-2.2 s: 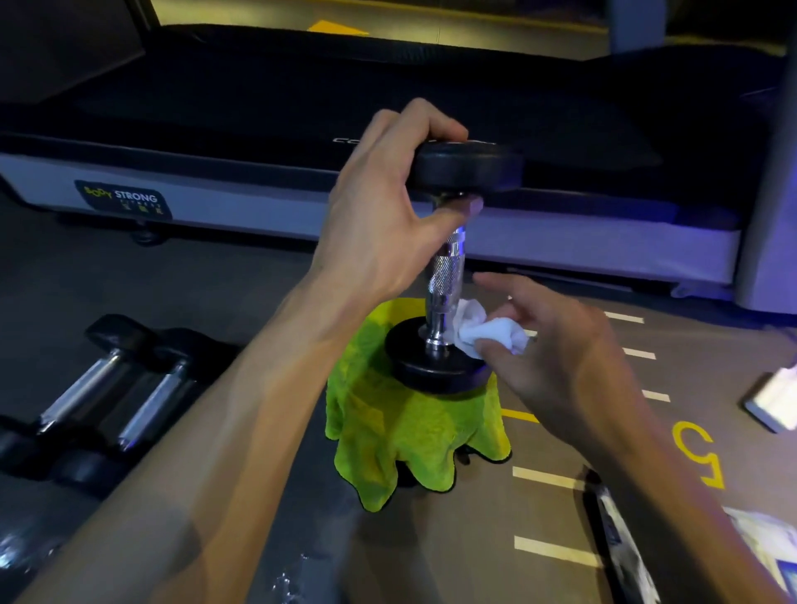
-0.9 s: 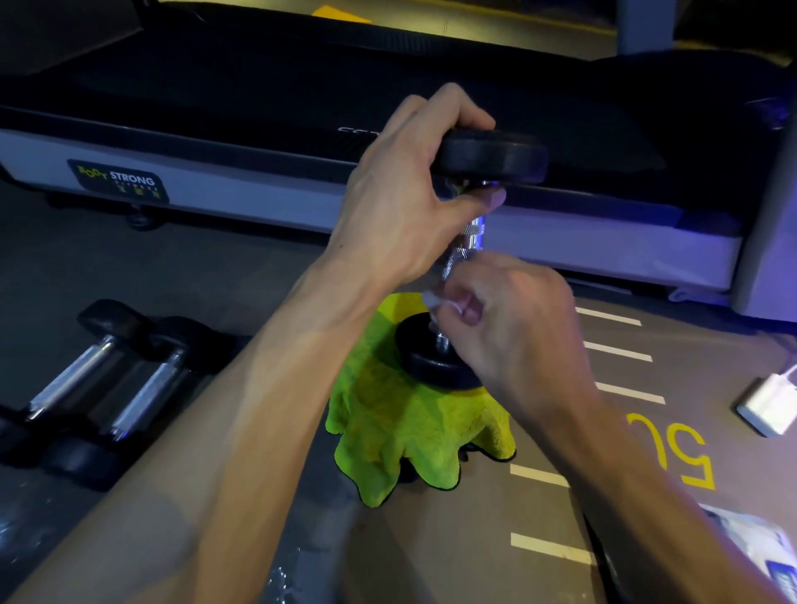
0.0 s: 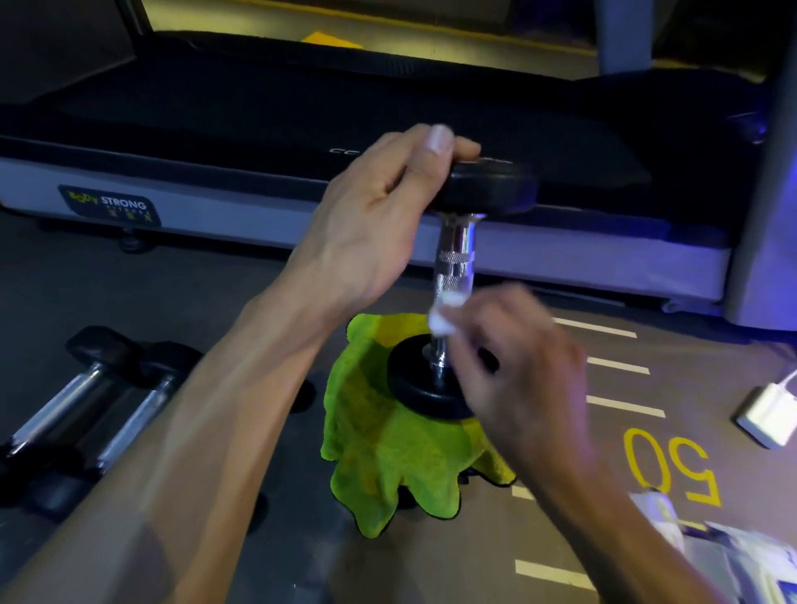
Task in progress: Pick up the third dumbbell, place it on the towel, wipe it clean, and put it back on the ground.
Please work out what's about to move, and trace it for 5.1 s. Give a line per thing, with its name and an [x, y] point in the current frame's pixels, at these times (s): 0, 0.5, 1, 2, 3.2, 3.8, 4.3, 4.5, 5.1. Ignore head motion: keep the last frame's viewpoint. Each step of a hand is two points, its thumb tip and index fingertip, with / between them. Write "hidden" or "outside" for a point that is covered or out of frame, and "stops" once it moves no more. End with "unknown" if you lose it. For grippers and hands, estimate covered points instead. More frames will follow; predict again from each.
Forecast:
small black dumbbell with ringed chrome handle: [453, 281] [450, 288] [452, 289] [453, 290] [454, 295] [441, 293] [431, 288] [435, 296] [428, 295]
white wet wipe: [446, 311] [456, 247] [453, 238] [439, 256] [425, 372] [435, 351] [432, 306] [430, 365] [423, 364]
left hand: [435, 129]/[478, 150] [431, 129]/[470, 149] [439, 136]/[476, 149] [452, 136]/[487, 149] [435, 156]/[482, 167] [461, 178]/[463, 176] [443, 167]/[446, 169] [451, 179]/[452, 177] [436, 177]/[442, 169]
right hand: [452, 327]/[446, 315] [478, 262]/[473, 251] [477, 237]/[469, 232] [461, 269]/[455, 263] [438, 377]/[423, 372] [436, 356]/[432, 344] [444, 319]/[439, 315] [437, 372]/[425, 370] [446, 370]/[435, 369]

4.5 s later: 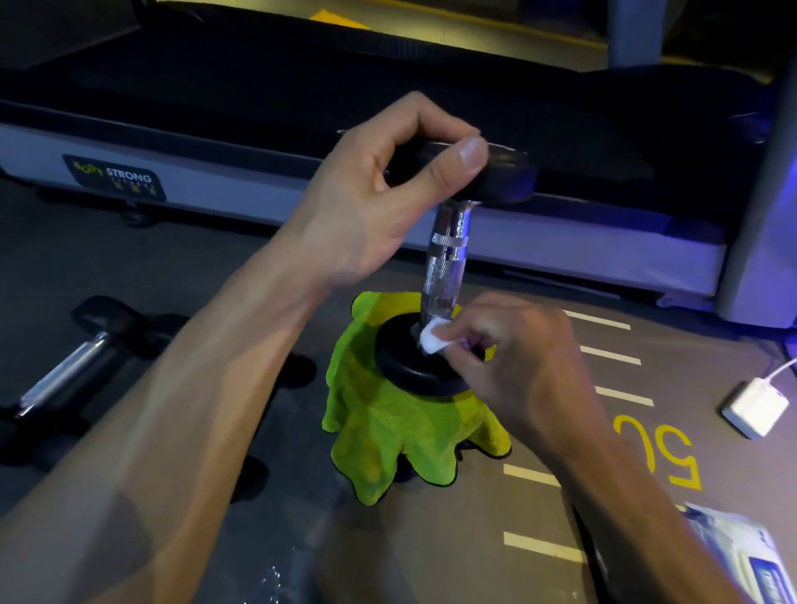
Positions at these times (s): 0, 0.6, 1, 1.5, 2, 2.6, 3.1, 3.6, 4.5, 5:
small black dumbbell with ringed chrome handle: [445, 266] [438, 264] [424, 260] [424, 255] [426, 258] [421, 267] [408, 262] [419, 268] [411, 281] [401, 270]
white wet wipe: [435, 336] [428, 335] [414, 311] [421, 218] [428, 208] [454, 222] [411, 240] [409, 297] [433, 356] [401, 337]
left hand: [466, 153]/[466, 151] [452, 149]/[457, 143] [413, 141]/[421, 140] [421, 130]/[427, 140] [429, 137]/[435, 143] [402, 154]/[422, 147] [382, 139]/[409, 141] [402, 144]/[422, 147] [394, 159]/[437, 155] [416, 146]/[418, 145]
right hand: [441, 343]/[430, 340] [449, 342]/[439, 340] [433, 317]/[423, 304] [441, 227]/[433, 212] [450, 215]/[448, 204] [457, 227]/[468, 215] [432, 250]/[425, 238] [421, 313]/[409, 300] [436, 360]/[424, 358] [419, 332]/[410, 331]

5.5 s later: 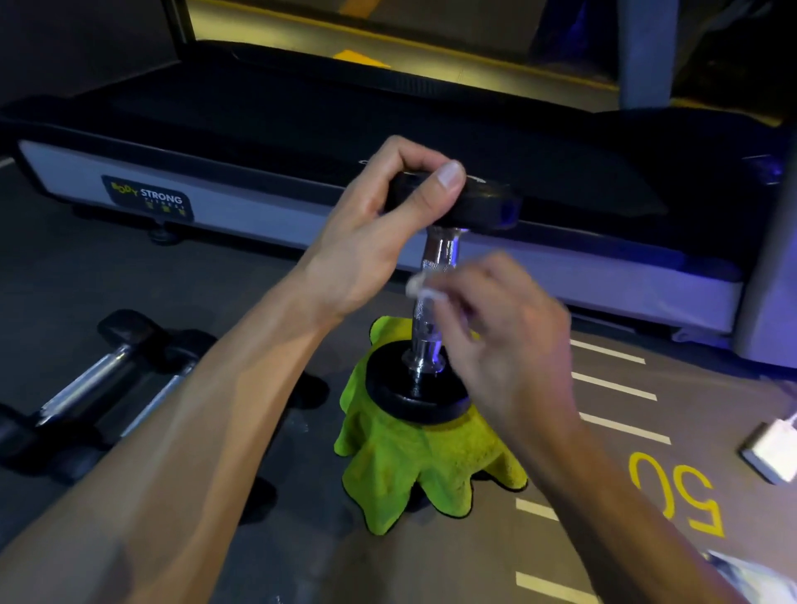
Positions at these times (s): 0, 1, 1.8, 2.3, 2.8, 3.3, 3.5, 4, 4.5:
small black dumbbell with ringed chrome handle: [433, 294] [432, 290] [433, 297] [448, 306] [452, 297] [451, 302] [443, 296] [434, 301] [433, 302]
white wet wipe: [422, 288] [439, 242] [433, 312] [420, 384] [515, 309] [489, 332] [483, 336] [423, 335] [438, 365]
left hand: [449, 176]/[452, 182] [439, 173]/[446, 181] [446, 185]/[452, 189] [479, 190]/[478, 192] [481, 181]/[471, 184] [498, 186]/[484, 188] [474, 176]/[465, 181] [461, 182]/[454, 184] [461, 186]/[450, 185]
right hand: [435, 293]/[424, 286] [471, 250]/[463, 236] [457, 314]/[445, 303] [436, 383]/[424, 383] [527, 308]/[524, 314] [497, 277]/[503, 306] [489, 300]/[476, 320] [438, 267]/[410, 301] [455, 338]/[431, 362]

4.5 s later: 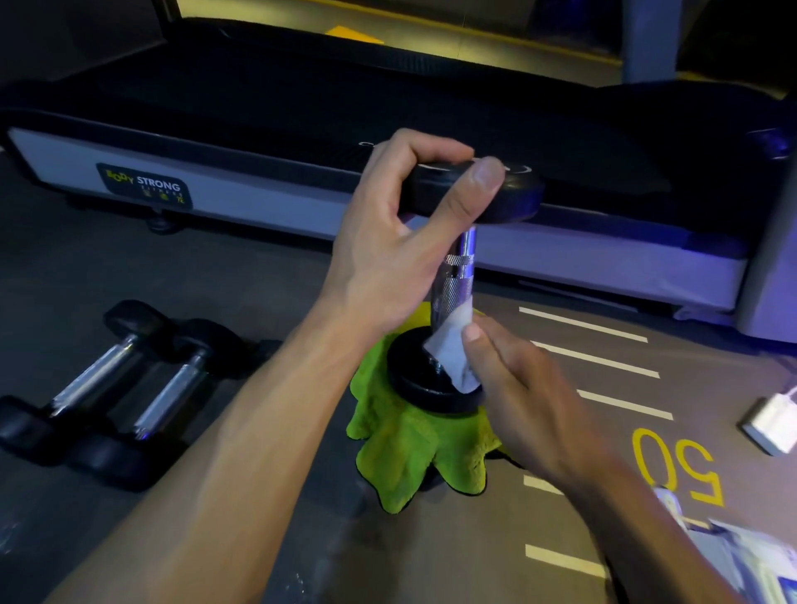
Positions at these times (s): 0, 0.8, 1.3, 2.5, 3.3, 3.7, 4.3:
small black dumbbell with ringed chrome handle: [453, 285] [467, 302] [475, 297] [463, 297] [467, 282] [467, 276] [453, 268]
white wet wipe: [455, 347] [458, 356] [473, 331] [432, 319] [461, 276] [469, 255] [463, 227]
left hand: [483, 166]/[468, 165] [514, 191]/[493, 177] [524, 190]/[505, 179] [506, 189]/[486, 170] [515, 176]/[497, 164] [493, 148]/[485, 152] [479, 142]/[478, 146]
right hand: [472, 320]/[447, 345] [432, 353]/[446, 336] [456, 324]/[454, 299] [491, 252]/[434, 285] [493, 246]/[450, 267] [460, 254]/[448, 242] [464, 209]/[433, 240]

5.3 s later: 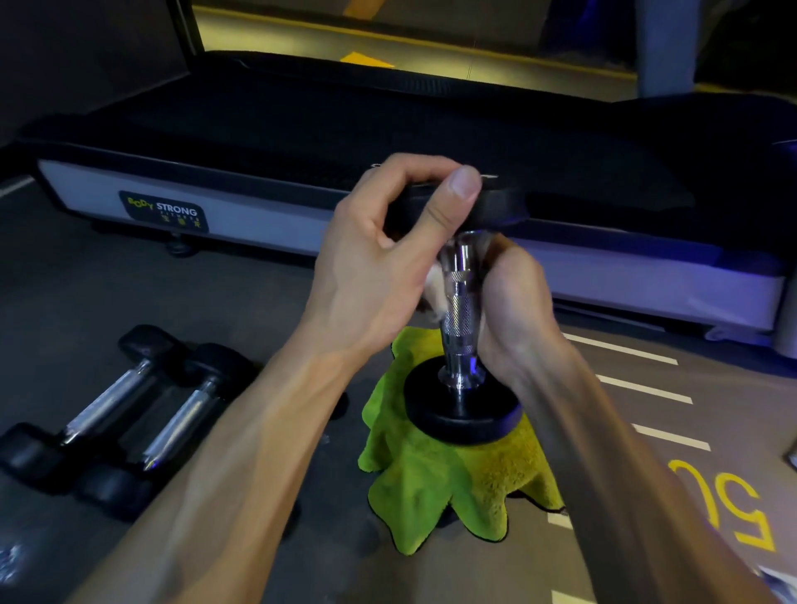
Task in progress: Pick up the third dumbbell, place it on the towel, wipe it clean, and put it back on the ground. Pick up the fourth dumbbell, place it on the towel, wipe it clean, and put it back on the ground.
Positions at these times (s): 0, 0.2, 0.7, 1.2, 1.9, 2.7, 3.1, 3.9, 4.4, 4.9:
small black dumbbell with ringed chrome handle: [461, 303] [461, 302] [454, 307] [438, 311] [175, 432] outside outside outside outside hidden
larger black dumbbell with knurled steel handle: [181, 423] [181, 423] [181, 423] [181, 423] [181, 423] [181, 423] [181, 423] [183, 422] [147, 381] [471, 282]
white wet wipe: [436, 290] [492, 232] [434, 284] [454, 345] [279, 462] outside [166, 578] [246, 481] [260, 493] [581, 433]
left hand: [461, 173]/[464, 177] [469, 167]/[475, 172] [447, 175]/[450, 180] [423, 181]/[401, 185] [177, 415]/[200, 405] outside outside [212, 385]/[200, 402] [164, 330]/[163, 344] [476, 199]/[483, 209]
right hand: [460, 246]/[437, 264] [480, 245]/[454, 270] [427, 239]/[435, 297] [425, 363]/[436, 340] [298, 454]/[261, 466] outside/[129, 594] [200, 518]/[162, 546] [272, 440]/[244, 454] [283, 476]/[275, 452] [594, 445]/[588, 410]

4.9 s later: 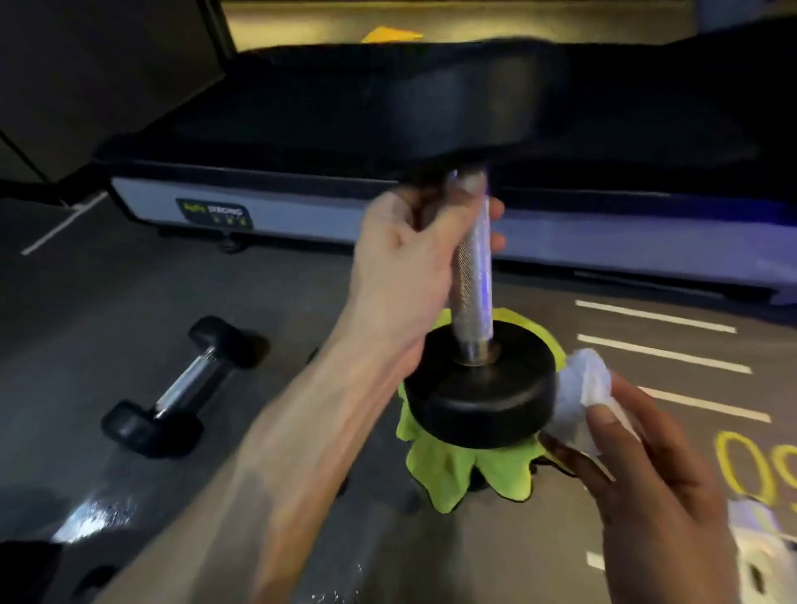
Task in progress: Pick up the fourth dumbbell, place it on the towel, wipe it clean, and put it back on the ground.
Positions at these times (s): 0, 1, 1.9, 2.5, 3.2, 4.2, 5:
larger black dumbbell with knurled steel handle: [472, 268] [512, 284] [499, 289] [499, 286] [510, 289] [502, 284] [497, 279]
white wet wipe: [584, 401] [545, 361] [477, 368] [490, 362] [485, 367] [495, 314] [493, 269]
left hand: [472, 191]/[480, 199] [527, 220]/[526, 106] [552, 162]/[529, 85] [550, 160]/[526, 88] [583, 171]/[565, 90] [508, 112]/[530, 86] [507, 108]/[526, 80]
right hand: [595, 411]/[591, 381] [545, 364]/[526, 359] [496, 362]/[474, 352] [505, 354]/[483, 346] [507, 354]/[493, 359] [505, 317]/[490, 305] [499, 294]/[489, 272]

